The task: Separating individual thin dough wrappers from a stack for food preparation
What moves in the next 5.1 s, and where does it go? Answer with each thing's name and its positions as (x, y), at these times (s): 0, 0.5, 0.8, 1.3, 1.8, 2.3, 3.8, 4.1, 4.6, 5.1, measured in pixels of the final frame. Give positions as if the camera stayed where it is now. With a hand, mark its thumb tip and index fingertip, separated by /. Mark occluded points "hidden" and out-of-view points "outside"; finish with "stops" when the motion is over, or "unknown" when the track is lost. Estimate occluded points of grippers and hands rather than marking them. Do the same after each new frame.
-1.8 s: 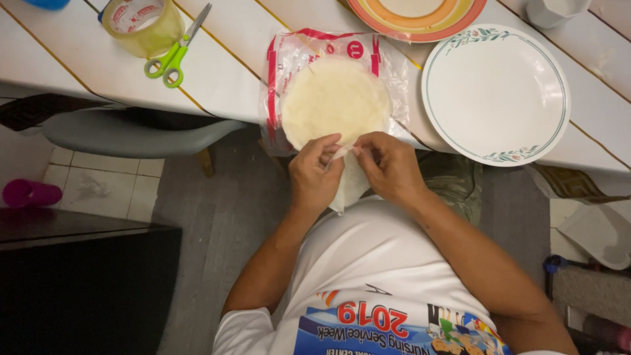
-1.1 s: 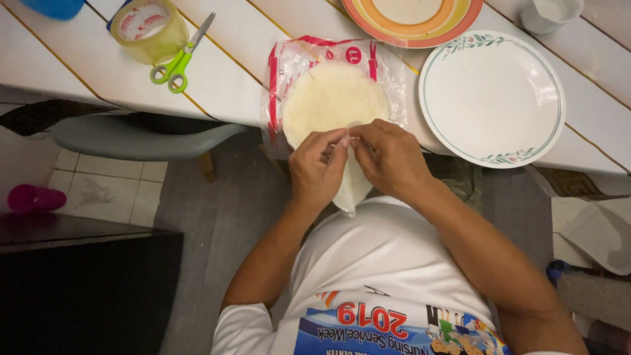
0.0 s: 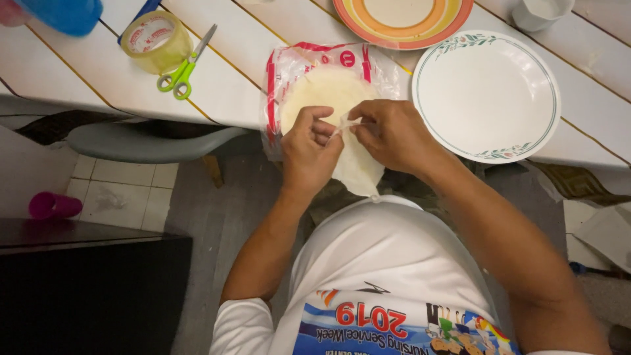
thin pale dough wrapper sheet: (356, 158) (354, 162) (352, 162) (356, 161) (351, 161) (353, 162) (352, 166) (349, 168) (352, 170) (353, 171)
left hand: (335, 135)/(329, 113) (333, 139)/(332, 124) (338, 134)/(335, 122) (339, 134)/(338, 129) (335, 135)/(336, 132) (334, 139)/(333, 135) (337, 146)/(337, 141) (338, 147)/(341, 140) stops
right hand: (358, 127)/(352, 118) (359, 128)/(349, 119) (352, 135)/(346, 132) (359, 133)/(354, 131) (353, 132)/(348, 130) (356, 133)/(355, 133) (351, 137)/(350, 140) (352, 140)/(352, 140) (357, 140)/(357, 140) (358, 140)/(358, 138)

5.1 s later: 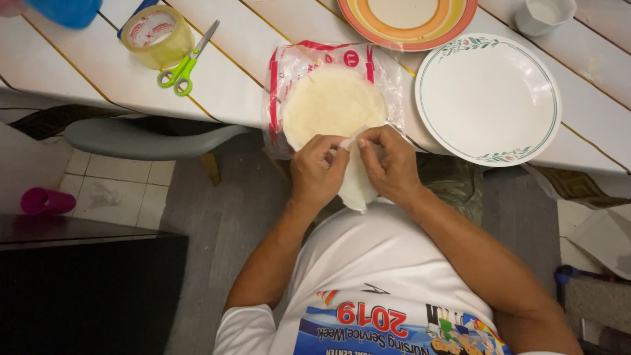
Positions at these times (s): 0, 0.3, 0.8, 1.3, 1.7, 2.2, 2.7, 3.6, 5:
thin pale dough wrapper sheet: (356, 172) (354, 175) (353, 175) (354, 172) (355, 171) (348, 158) (344, 149) (340, 141) (341, 130)
left hand: (343, 146)/(346, 143) (343, 148)/(345, 145) (340, 147)/(344, 146) (344, 148)/(343, 141) (340, 150)/(344, 144) (331, 130)/(335, 128) (329, 133)/(325, 132) (325, 141)/(322, 140) (331, 129)/(333, 128)
right hand: (362, 140)/(362, 138) (355, 145)/(356, 136) (354, 144)/(352, 140) (356, 141)/(358, 142) (357, 140)/(359, 141) (343, 152)/(350, 138) (344, 122)/(349, 117) (343, 122)/(348, 118) (340, 149)/(340, 150)

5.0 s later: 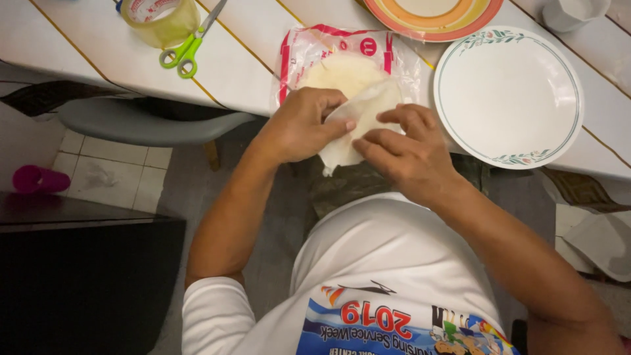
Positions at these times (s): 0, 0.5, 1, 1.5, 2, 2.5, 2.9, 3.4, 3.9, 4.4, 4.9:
thin pale dough wrapper sheet: (360, 123) (353, 127) (354, 129) (344, 129) (346, 131) (360, 130) (361, 128) (359, 144) (364, 149) (368, 163) (365, 164)
left hand: (348, 121)/(350, 120) (341, 118)/(345, 107) (341, 123)/(344, 112) (336, 128)/(339, 107) (342, 124)/(346, 103) (377, 157)/(360, 126) (378, 150)/(354, 113) (349, 137)/(349, 124) (357, 149)/(360, 136) (360, 151)/(361, 140) (363, 149)/(363, 134)
right hand: (359, 144)/(358, 145) (347, 152)/(344, 151) (339, 155)/(334, 148) (334, 150)/(332, 148) (341, 152)/(338, 153) (380, 120)/(379, 124) (364, 156)/(360, 133) (376, 172)/(359, 137) (371, 150)/(378, 141) (383, 145)/(383, 143) (370, 148)/(367, 144)

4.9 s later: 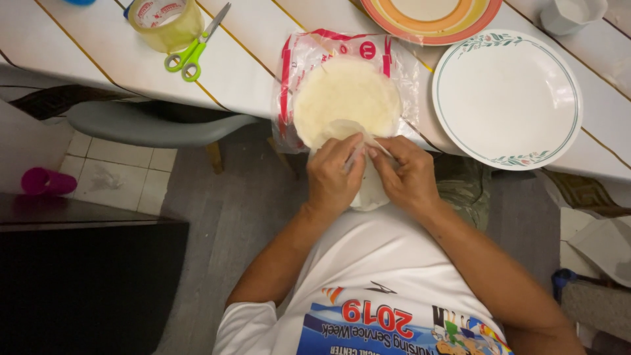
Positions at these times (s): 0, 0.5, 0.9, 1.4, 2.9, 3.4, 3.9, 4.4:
left hand: (361, 150)/(361, 136) (360, 149)/(361, 139) (364, 151)/(362, 139) (364, 151)/(354, 138) (355, 159)/(350, 160) (353, 162)/(348, 164) (354, 162)/(348, 164) (342, 157)/(336, 162)
right hand: (368, 149)/(365, 145) (375, 147)/(371, 142) (369, 151)/(364, 144) (381, 147)/(377, 147) (379, 143)/(377, 147) (382, 141)/(378, 149) (381, 142)/(378, 151) (387, 138)/(388, 154)

